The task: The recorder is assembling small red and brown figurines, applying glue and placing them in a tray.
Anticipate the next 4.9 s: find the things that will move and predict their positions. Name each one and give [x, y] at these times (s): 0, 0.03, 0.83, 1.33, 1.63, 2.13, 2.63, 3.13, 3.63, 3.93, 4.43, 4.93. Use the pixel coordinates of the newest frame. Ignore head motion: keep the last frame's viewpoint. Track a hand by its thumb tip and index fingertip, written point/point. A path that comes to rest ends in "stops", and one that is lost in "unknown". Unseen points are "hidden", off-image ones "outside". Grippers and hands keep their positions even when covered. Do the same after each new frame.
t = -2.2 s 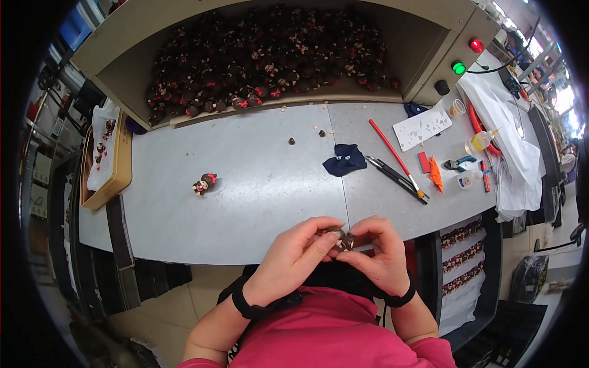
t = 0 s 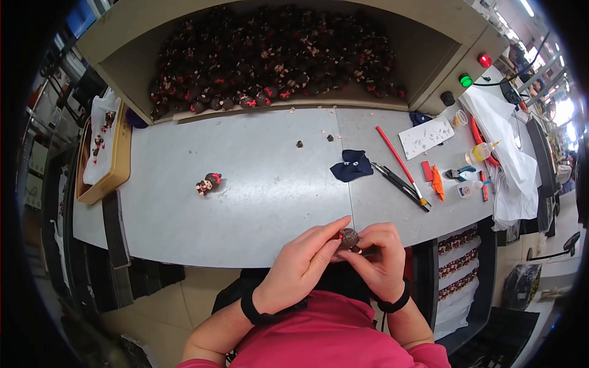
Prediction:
brown figurine with red bow: [348, 240] [348, 240] [352, 240] [347, 238] [346, 239] [347, 240] [346, 241] [347, 241] [329, 240] [328, 237] [334, 237] [338, 239]
white glue bottle with blue tip: [466, 190] [466, 190] [466, 190] [466, 190] [466, 190] [466, 190] [466, 190] [466, 190] [466, 190] [466, 190] [434, 248] [399, 252]
left hand: [334, 243]/[347, 219] [334, 243]/[347, 218] [332, 241]/[349, 219] [335, 238]/[344, 212] [333, 236]/[344, 213] [334, 238]/[346, 216] [336, 240]/[346, 222] [336, 241]/[347, 218] [330, 251]/[337, 214] [323, 250]/[328, 210] [334, 254]/[345, 211] [333, 254]/[347, 210]
right hand: [344, 253]/[361, 243] [344, 253]/[361, 243] [353, 252]/[362, 233] [343, 259]/[358, 236] [341, 259]/[355, 240] [342, 260]/[356, 241] [340, 262]/[352, 245] [340, 262]/[359, 240] [372, 257]/[389, 239] [470, 190]/[483, 182] [414, 261]/[428, 238] [384, 269]/[399, 246]

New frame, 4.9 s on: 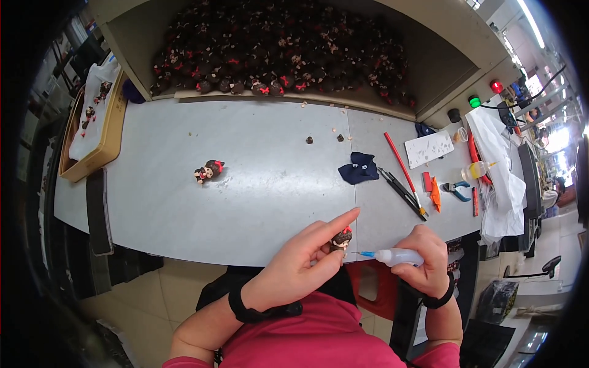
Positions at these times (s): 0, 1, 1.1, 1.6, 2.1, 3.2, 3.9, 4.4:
brown figurine with red bow: [341, 241] [344, 241] [344, 242] [343, 245] [336, 248] [335, 251] [341, 246] [342, 248]
white glue bottle with blue tip: [399, 258] [397, 255] [397, 256] [446, 227] [460, 204] stops
navy blue cloth: [359, 169] [359, 169] [359, 169] [359, 169] [359, 169] [342, 245] [361, 179] [361, 179]
left hand: [335, 256]/[352, 212] [341, 258]/[357, 213] [340, 259]/[357, 214] [338, 259]/[359, 219] [330, 261]/[353, 227] [333, 260]/[356, 221] stops
right hand: [383, 274]/[398, 252] [379, 270]/[397, 250] [379, 270]/[398, 251] [443, 230]/[444, 218] [460, 207]/[466, 203] [357, 264]/[352, 253] [350, 258]/[353, 232] [346, 260]/[355, 235]

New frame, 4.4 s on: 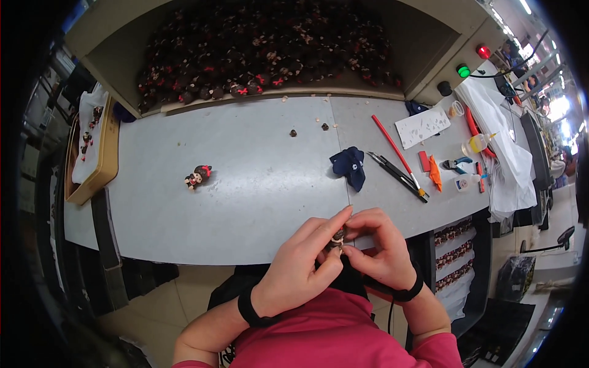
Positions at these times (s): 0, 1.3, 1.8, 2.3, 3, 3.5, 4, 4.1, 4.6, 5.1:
left hand: [330, 254]/[348, 208] [333, 254]/[349, 210] [333, 254]/[349, 210] [334, 253]/[350, 209] [345, 258]/[344, 208] [351, 256]/[346, 216] [352, 256]/[348, 213] [352, 257]/[347, 214] [346, 263]/[348, 219] [348, 264]/[348, 221]

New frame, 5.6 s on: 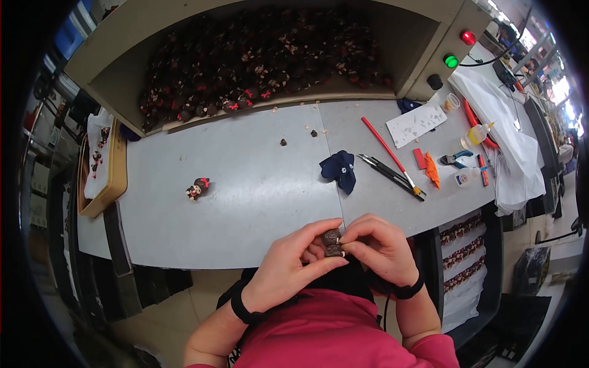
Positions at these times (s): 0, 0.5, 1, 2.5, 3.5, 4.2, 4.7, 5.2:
brown figurine with red bow: [332, 244] [330, 243] [336, 244] [343, 240] [342, 234] [492, 249] [441, 313] [436, 311]
left hand: [343, 263]/[339, 223] [336, 263]/[336, 223] [345, 263]/[336, 231] [337, 252]/[337, 229] [322, 240]/[336, 221] [305, 241]/[307, 221] [302, 241]/[301, 221] [296, 240]/[295, 223]
right hand: [348, 246]/[345, 238] [346, 250]/[344, 239] [345, 263]/[347, 241] [347, 256]/[351, 228] [346, 247]/[355, 228] [496, 260]/[496, 251] [441, 320]/[442, 314] [437, 309]/[438, 315]

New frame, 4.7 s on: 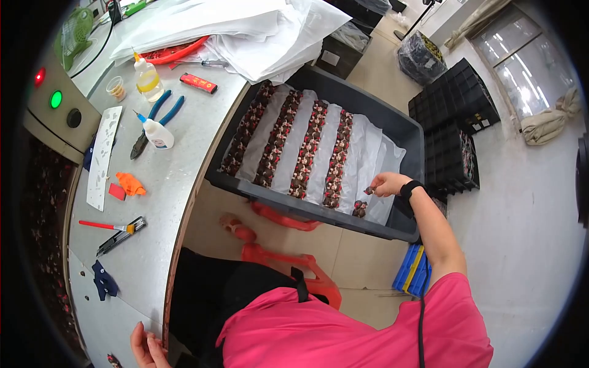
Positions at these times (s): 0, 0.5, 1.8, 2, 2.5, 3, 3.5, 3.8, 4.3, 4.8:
brown figurine with red bow: hidden hidden hidden hidden hidden [44, 258] [126, 338] [151, 326] stops
left hand: [152, 339]/[142, 324] [152, 339]/[144, 327] [155, 343]/[146, 330] [173, 350]/[161, 335] [50, 278]/[45, 267] [48, 264]/[42, 255] [127, 344]/[116, 327] [150, 339]/[141, 320] [152, 339]/[134, 317] [156, 341]/[130, 317]
right hand: [376, 195]/[372, 189] [360, 195]/[369, 195] [359, 194]/[359, 190] [376, 189]/[372, 184] [371, 165]/[371, 161] [240, 293]/[225, 282] [151, 336]/[123, 324] [168, 332]/[148, 316] [171, 333]/[155, 318] [177, 330]/[158, 322]

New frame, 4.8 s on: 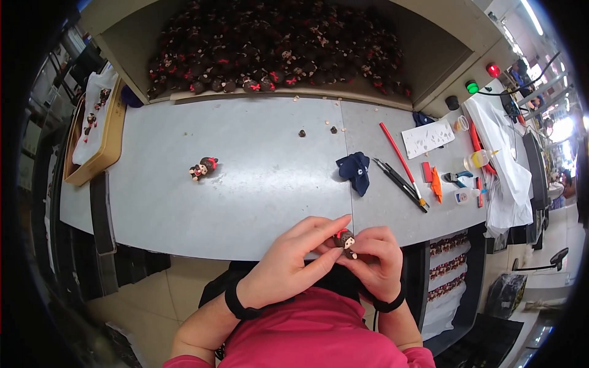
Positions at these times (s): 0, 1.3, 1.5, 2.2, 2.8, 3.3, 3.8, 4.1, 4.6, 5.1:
left hand: [335, 253]/[350, 219] [333, 247]/[345, 215] [332, 245]/[344, 219] [330, 236]/[344, 217] [332, 236]/[345, 223] [334, 236]/[347, 224] [335, 244]/[342, 222] [335, 243]/[346, 226] [334, 242]/[345, 221] [331, 239]/[345, 219]
right hand: [336, 262]/[351, 247] [337, 260]/[357, 244] [336, 260]/[357, 241] [333, 260]/[355, 239] [331, 263]/[355, 238] [335, 260]/[358, 237] [346, 247]/[357, 228] [346, 246]/[357, 226] [347, 248]/[352, 225] [342, 250]/[357, 225]

